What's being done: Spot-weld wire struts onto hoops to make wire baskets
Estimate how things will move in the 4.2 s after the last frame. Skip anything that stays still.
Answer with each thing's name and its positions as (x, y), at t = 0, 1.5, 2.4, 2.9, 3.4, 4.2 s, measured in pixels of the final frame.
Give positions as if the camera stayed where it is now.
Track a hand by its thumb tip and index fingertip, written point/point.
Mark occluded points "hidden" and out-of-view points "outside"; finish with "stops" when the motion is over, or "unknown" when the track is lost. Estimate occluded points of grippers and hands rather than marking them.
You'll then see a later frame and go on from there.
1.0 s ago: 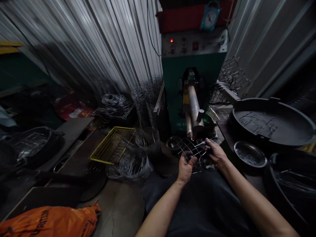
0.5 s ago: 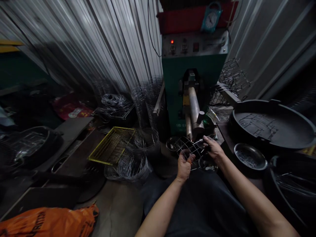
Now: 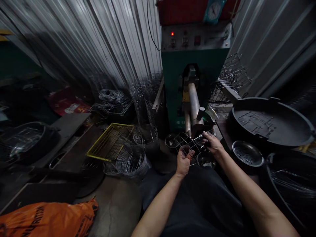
round wire basket with loop handle: (192, 147) (191, 146) (189, 144) (190, 144) (192, 145) (190, 170)
left hand: (194, 150)/(189, 148) (193, 148)/(188, 147) (189, 145)/(183, 147) (189, 143)/(183, 145) (189, 141)/(183, 144) (184, 189)/(181, 179)
right hand: (203, 132)/(205, 134) (205, 130)/(203, 132) (201, 128)/(202, 131) (199, 127)/(200, 129) (199, 126)/(200, 128) (204, 161)/(199, 159)

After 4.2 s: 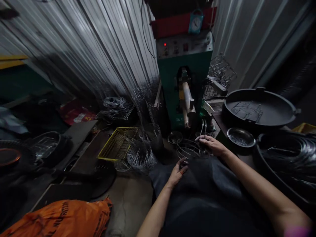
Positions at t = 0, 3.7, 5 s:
round wire basket with loop handle: (190, 151) (191, 175) (195, 183)
left hand: (187, 167)/(184, 161) (174, 160)/(166, 151) (182, 145)/(183, 142)
right hand: (200, 140)/(197, 141) (195, 160)/(193, 154) (196, 143)/(194, 144)

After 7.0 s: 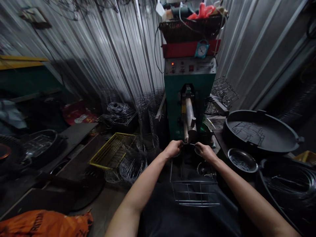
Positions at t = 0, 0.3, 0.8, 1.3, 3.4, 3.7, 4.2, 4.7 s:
round wire basket with loop handle: (194, 183) (195, 182) (195, 182) (190, 190) (177, 195) (178, 189) (180, 189) (177, 178)
short wire strut: hidden hidden hidden hidden hidden (215, 185) (199, 177) (191, 162)
left hand: (182, 146)/(185, 146) (183, 146)/(185, 146) (182, 146)/(184, 145) (181, 152)/(183, 151) (172, 211)/(169, 204) (177, 198)/(174, 190) (178, 200)/(177, 190) (175, 191)/(174, 179)
right hand: (196, 147)/(194, 147) (196, 147)/(194, 148) (195, 146)/(196, 149) (200, 159)/(198, 161) unknown

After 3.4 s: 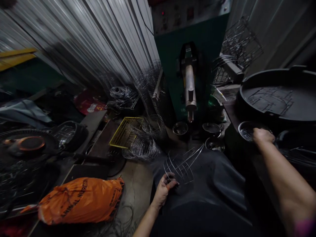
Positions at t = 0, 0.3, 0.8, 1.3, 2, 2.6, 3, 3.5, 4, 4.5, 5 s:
round wire basket with loop handle: (181, 169) (181, 164) (182, 165) (178, 155) (182, 141) (181, 139) (180, 139) (180, 139) (181, 138) (177, 135) (177, 137)
short wire strut: hidden (220, 159) (202, 153) (193, 140) (194, 125) (192, 122) hidden hidden hidden hidden hidden
left hand: (176, 181)/(174, 176) (179, 172)/(178, 164) (180, 173)/(180, 165) (176, 167)/(176, 156) (181, 148)/(178, 139) (182, 143)/(177, 134) (182, 145)/(177, 135) (180, 144)/(175, 133) (179, 141)/(175, 132) (177, 140)/(172, 130) (175, 139)/(171, 129)

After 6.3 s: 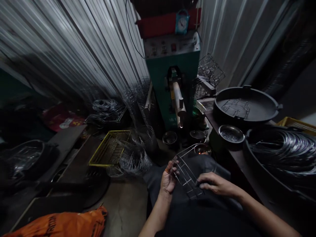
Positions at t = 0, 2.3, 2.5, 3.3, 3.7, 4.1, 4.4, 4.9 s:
round wire basket with loop handle: (188, 173) (176, 180) (177, 182) (172, 157) (178, 160) (178, 162) stops
short wire strut: hidden hidden (223, 139) (211, 158) (206, 162) (205, 162) (187, 154) (186, 150)
left hand: (171, 161)/(175, 158) (160, 183)/(168, 187) (158, 184)/(161, 184) (165, 169)/(162, 165) (170, 170)/(166, 166) (170, 170)/(167, 167) (171, 167)/(169, 165) (168, 162)/(169, 165)
right hand: (201, 185)/(196, 184) (230, 135)/(230, 136) (222, 144)/(222, 142) (212, 161)/(211, 160) (208, 163)/(208, 163) (206, 163)/(206, 163) (190, 155)/(190, 157) (188, 151)/(189, 154)

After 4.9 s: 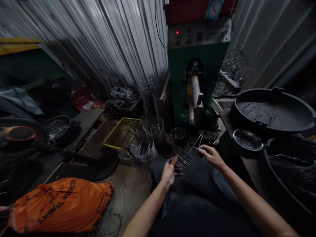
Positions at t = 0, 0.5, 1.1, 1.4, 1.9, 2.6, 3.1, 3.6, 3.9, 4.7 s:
round wire basket with loop handle: (188, 160) (186, 159) (189, 159) (187, 155) (184, 144) (184, 137) (184, 136) (185, 135) stops
short wire strut: (197, 148) (196, 145) (199, 145) (199, 143) (197, 134) (197, 127) (197, 125) (198, 122) (198, 122) hidden
left hand: (176, 156)/(176, 160) (175, 155)/(173, 156) (188, 167)/(183, 161) (189, 163)/(184, 158) (186, 155)/(181, 148) (186, 145)/(181, 139) (187, 142)/(182, 137) (188, 141)/(182, 136) (187, 141)/(181, 136) (183, 137)/(178, 132)
right hand: (198, 149)/(199, 153) (198, 146)/(199, 150) (201, 145)/(201, 148) (201, 143)/(202, 146) (199, 133)/(198, 137) (198, 127)/(198, 129) (198, 125)/(198, 128) (200, 125)/(198, 124) (200, 125)/(198, 125) (198, 122)/(198, 122)

